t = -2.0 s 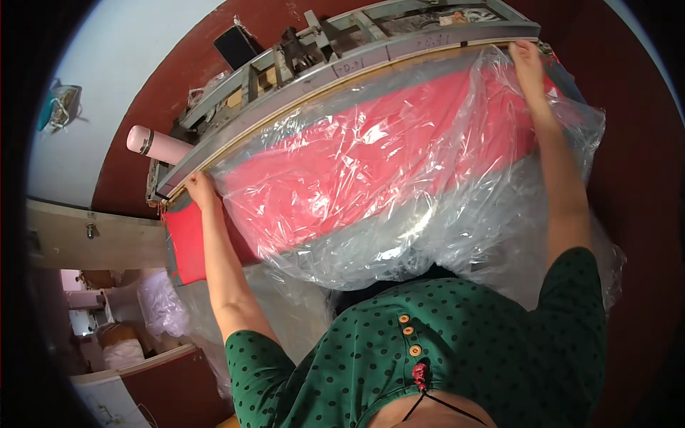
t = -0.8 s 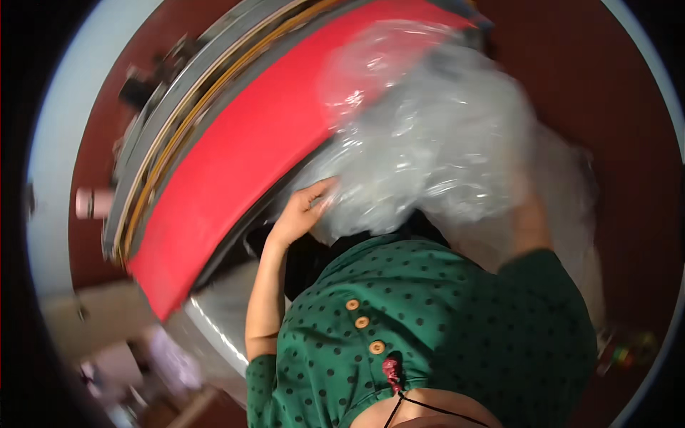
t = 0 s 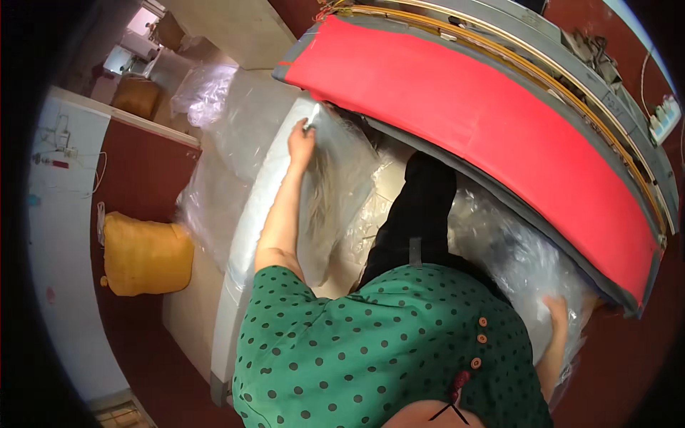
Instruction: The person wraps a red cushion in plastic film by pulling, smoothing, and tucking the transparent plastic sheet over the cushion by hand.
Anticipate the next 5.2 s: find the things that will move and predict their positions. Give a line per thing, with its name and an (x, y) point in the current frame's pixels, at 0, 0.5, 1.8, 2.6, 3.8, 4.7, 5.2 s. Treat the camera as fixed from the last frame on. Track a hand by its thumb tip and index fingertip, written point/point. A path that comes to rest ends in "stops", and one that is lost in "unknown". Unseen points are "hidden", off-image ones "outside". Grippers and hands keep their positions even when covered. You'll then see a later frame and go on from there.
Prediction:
clear plastic sheet: (524, 273) (565, 336) stops
clear plastic sheet: (310, 187) (303, 175) (482, 225) (541, 198) (545, 171) (386, 209) (366, 218)
left hand: (313, 129)/(307, 120) (273, 165)/(272, 167) (300, 97)/(307, 93) (369, 70)/(353, 63) (287, 38)/(274, 29) (231, 307)/(231, 308) (296, 151)/(302, 134)
right hand: (547, 300)/(547, 299) (641, 337)/(647, 338) unknown

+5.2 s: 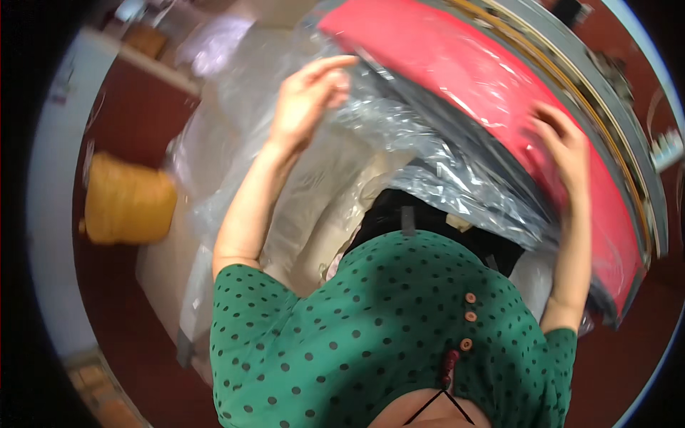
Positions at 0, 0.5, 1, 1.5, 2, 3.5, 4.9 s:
clear plastic sheet: (412, 139) (490, 167) (555, 183) (566, 236) (548, 228) (550, 222) (473, 153)
left hand: (331, 79)/(339, 66) outside outside (487, 16)/(477, 18) (444, 29)/(435, 32) (442, 28)/(430, 30) (392, 38)/(391, 20)
right hand: (546, 127)/(543, 108) (531, 225)/(534, 214) (593, 249)/(624, 235) (605, 354)/(607, 348) (619, 302)/(617, 300) (619, 282)/(616, 292) (628, 295)/(627, 300)

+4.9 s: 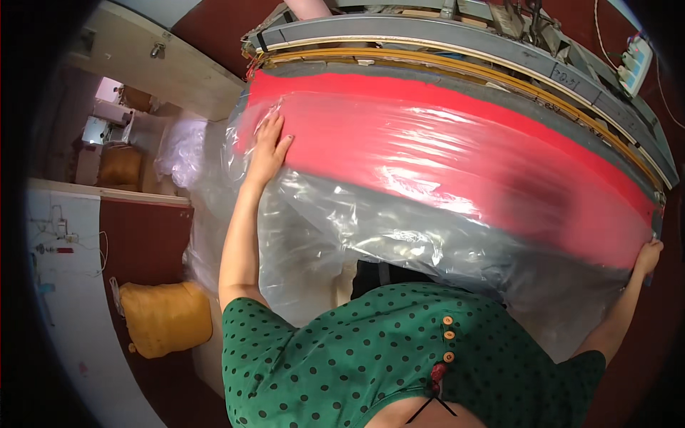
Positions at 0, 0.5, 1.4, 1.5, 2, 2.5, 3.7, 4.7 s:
clear plastic sheet: (417, 203) (426, 212) (483, 197) (488, 190) (501, 183) (473, 193) (434, 237) (402, 219)
left hand: (292, 137)/(284, 118) (310, 112)/(303, 108) (260, 75)/(263, 81) (272, 66)/(276, 69) (271, 60)/(275, 65) (275, 68)/(278, 69) (297, 212)/(301, 213) (260, 138)/(258, 131)
right hand: (654, 237)/(655, 241) (659, 257)/(659, 257) (656, 193)/(656, 193) (657, 190)/(657, 191) (661, 195)/(658, 196) (663, 194)/(661, 196) (658, 234)/(658, 233) (656, 240)/(655, 244)

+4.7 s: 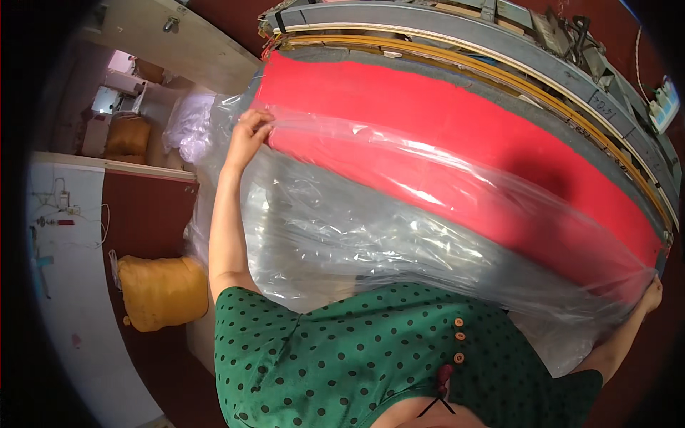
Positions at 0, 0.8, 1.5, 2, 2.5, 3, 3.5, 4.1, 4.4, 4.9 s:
clear plastic sheet: (412, 225) (428, 205) (528, 255) (439, 225) (387, 197) (376, 164) (403, 189) (442, 205) (448, 211) (451, 225)
left hand: (269, 125)/(268, 118) (280, 86)/(268, 64) (628, 274)/(625, 267) (416, 288)/(423, 285) (211, 119)/(201, 109) (283, 400)/(409, 362) outside/(502, 417) (317, 100)/(312, 96) (333, 86)/(326, 86) (340, 84)/(336, 80)
right hand: (657, 276)/(656, 279) (656, 275)/(656, 277) (658, 260)/(658, 261) (658, 255)/(658, 251) (656, 256)/(656, 257) (650, 259)/(651, 259) (657, 259)/(662, 253) (658, 264)/(658, 267) (665, 282)/(663, 279) (663, 312)/(662, 308)

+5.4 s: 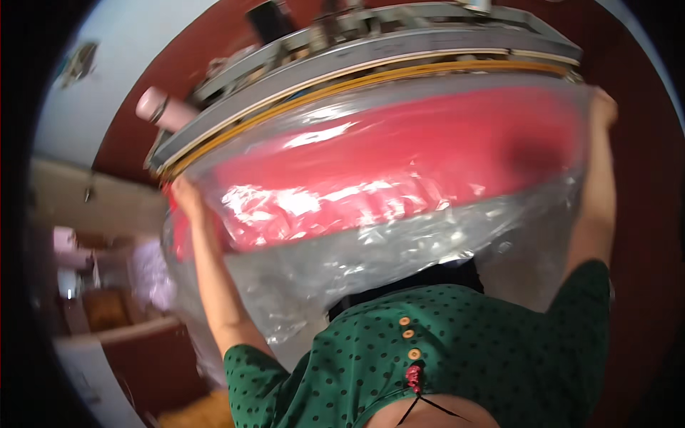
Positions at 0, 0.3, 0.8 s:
clear plastic sheet: (385, 203) (404, 174) (397, 183)
left hand: (182, 174)/(190, 178) (194, 153)/(199, 158) (190, 154)/(195, 155)
right hand: (594, 90)/(595, 98) (578, 73)/(577, 79) (589, 77)/(586, 80)

